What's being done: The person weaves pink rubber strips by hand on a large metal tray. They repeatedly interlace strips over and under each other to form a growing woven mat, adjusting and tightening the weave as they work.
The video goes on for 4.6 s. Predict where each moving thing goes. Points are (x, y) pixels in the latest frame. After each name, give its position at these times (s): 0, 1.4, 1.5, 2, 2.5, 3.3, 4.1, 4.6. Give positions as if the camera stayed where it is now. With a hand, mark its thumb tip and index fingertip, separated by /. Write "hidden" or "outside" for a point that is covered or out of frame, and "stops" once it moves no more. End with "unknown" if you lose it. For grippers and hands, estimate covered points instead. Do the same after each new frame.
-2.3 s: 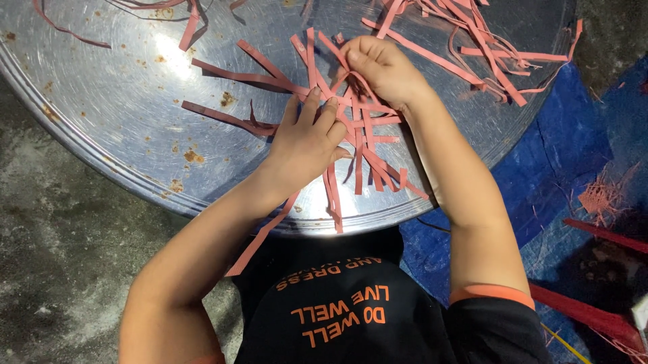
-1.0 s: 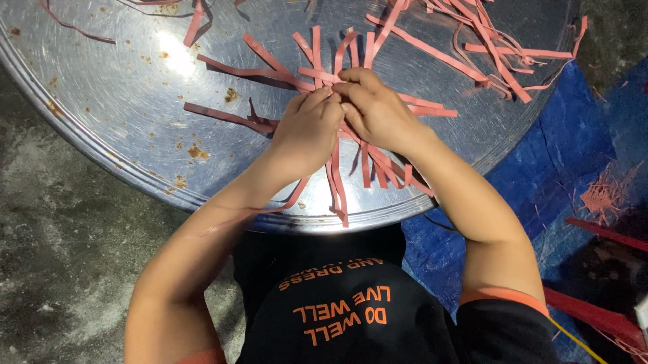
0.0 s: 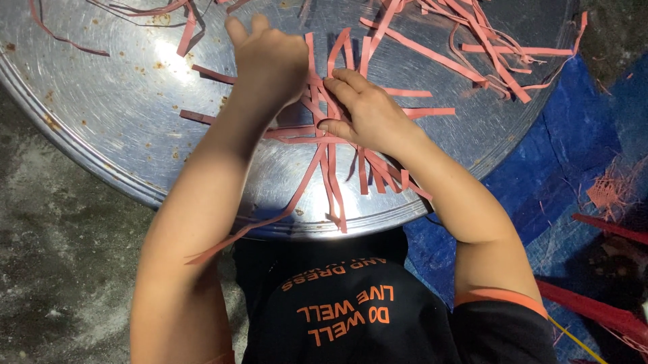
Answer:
left hand: (281, 73)/(289, 76) (319, 112)/(321, 80) (320, 113)/(318, 89) (312, 106)/(318, 96) (294, 103)/(303, 95) (331, 53)/(318, 77) (299, 60)/(299, 59) (311, 55)/(296, 55)
right hand: (321, 127)/(328, 79) (326, 131)/(338, 80) (325, 131)/(340, 84) (327, 118)/(340, 88) (329, 85)/(322, 82) (314, 90)/(318, 84) (324, 82)/(326, 78) (323, 82)/(325, 76)

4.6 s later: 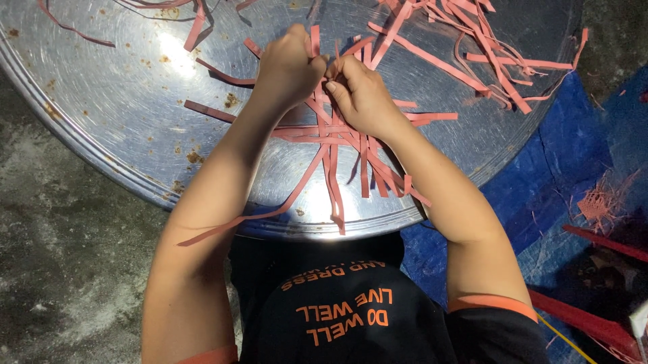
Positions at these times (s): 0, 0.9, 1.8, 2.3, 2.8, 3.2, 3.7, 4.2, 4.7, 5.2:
left hand: (320, 56)/(305, 55) (308, 44)/(300, 49) (300, 51)/(296, 50) (295, 35)/(287, 56) (306, 54)/(305, 57) (313, 93)/(321, 79) (301, 102)/(320, 90) (297, 103)/(318, 97) (318, 103)/(322, 91) (337, 116)/(323, 94)
right hand: (332, 83)/(333, 78) (333, 80)/(339, 78) (330, 83)/(335, 79) (328, 81)/(328, 79) (327, 79)/(326, 78) (347, 59)/(342, 53) (342, 100)/(347, 85) (337, 111)/(350, 89) (345, 134)/(346, 90) (343, 135)/(347, 95)

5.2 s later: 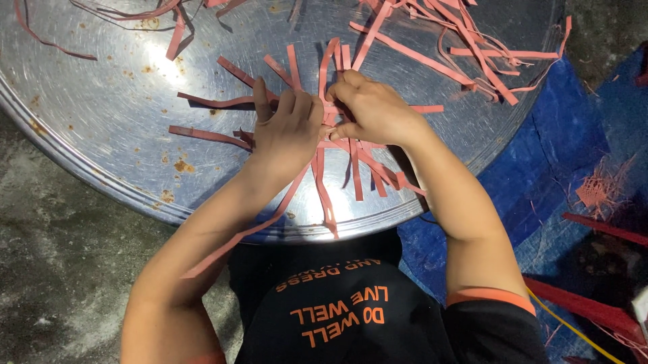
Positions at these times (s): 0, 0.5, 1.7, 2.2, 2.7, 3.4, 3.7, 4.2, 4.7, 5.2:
single long pink rubber strip: (412, 54) (412, 54) (409, 55) (467, 44) (394, 117) (395, 117) (410, 104) (401, 125) (399, 136) (409, 101)
left hand: (326, 121)/(310, 100) (331, 121)/(313, 96) (338, 137)/(321, 99) (337, 142)/(318, 106) (335, 137)/(322, 106) (336, 133)/(322, 106) (336, 134)/(323, 107) (335, 135)/(325, 110) (337, 138)/(328, 110) (278, 107)/(293, 109)
right hand: (332, 140)/(334, 99) (339, 135)/(336, 94) (397, 50)/(406, 51) (443, 30)/(471, 30) (352, 146)/(345, 113) (352, 146)/(342, 114) (369, 106)/(373, 104) (371, 135)/(353, 125) (367, 144)/(349, 130) (366, 96)/(361, 91)

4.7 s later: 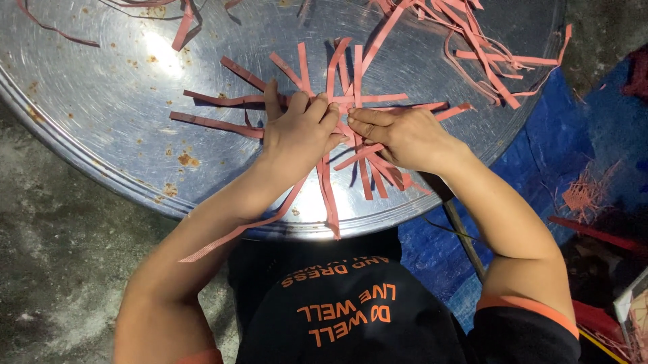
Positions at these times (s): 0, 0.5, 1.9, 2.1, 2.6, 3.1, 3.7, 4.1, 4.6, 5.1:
single long pink rubber strip: (403, 134) (417, 99) (423, 27) (408, 34) (386, 47) (390, 45) (403, 34) (364, 45) (393, 59) (399, 67)
left hand: (341, 135)/(333, 106) (285, 101)/(301, 103) (350, 123)/(355, 94) (349, 125)/(357, 96) (341, 124)/(359, 96) (342, 126)/(362, 99) stops
right hand: (371, 141)/(353, 127) (374, 93)/(369, 88) (411, 23)/(418, 28) (396, 27)/(403, 39) (363, 47)/(370, 52) (363, 43)/(378, 46) (390, 25)/(388, 35) (362, 42)/(363, 47) (386, 34)/(387, 43) (401, 54)/(397, 45)

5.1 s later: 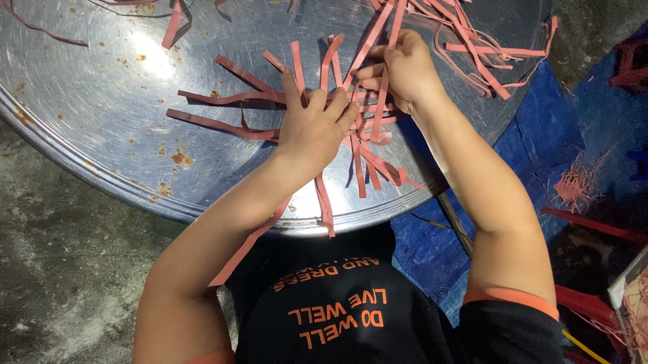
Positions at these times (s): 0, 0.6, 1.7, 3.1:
single long pink rubber strip: (388, 65) (382, 61) (360, 75) (368, 86)
right hand: (389, 51)/(385, 43) (378, 37)/(368, 39) (346, 73)/(344, 71) (367, 87)/(376, 85)

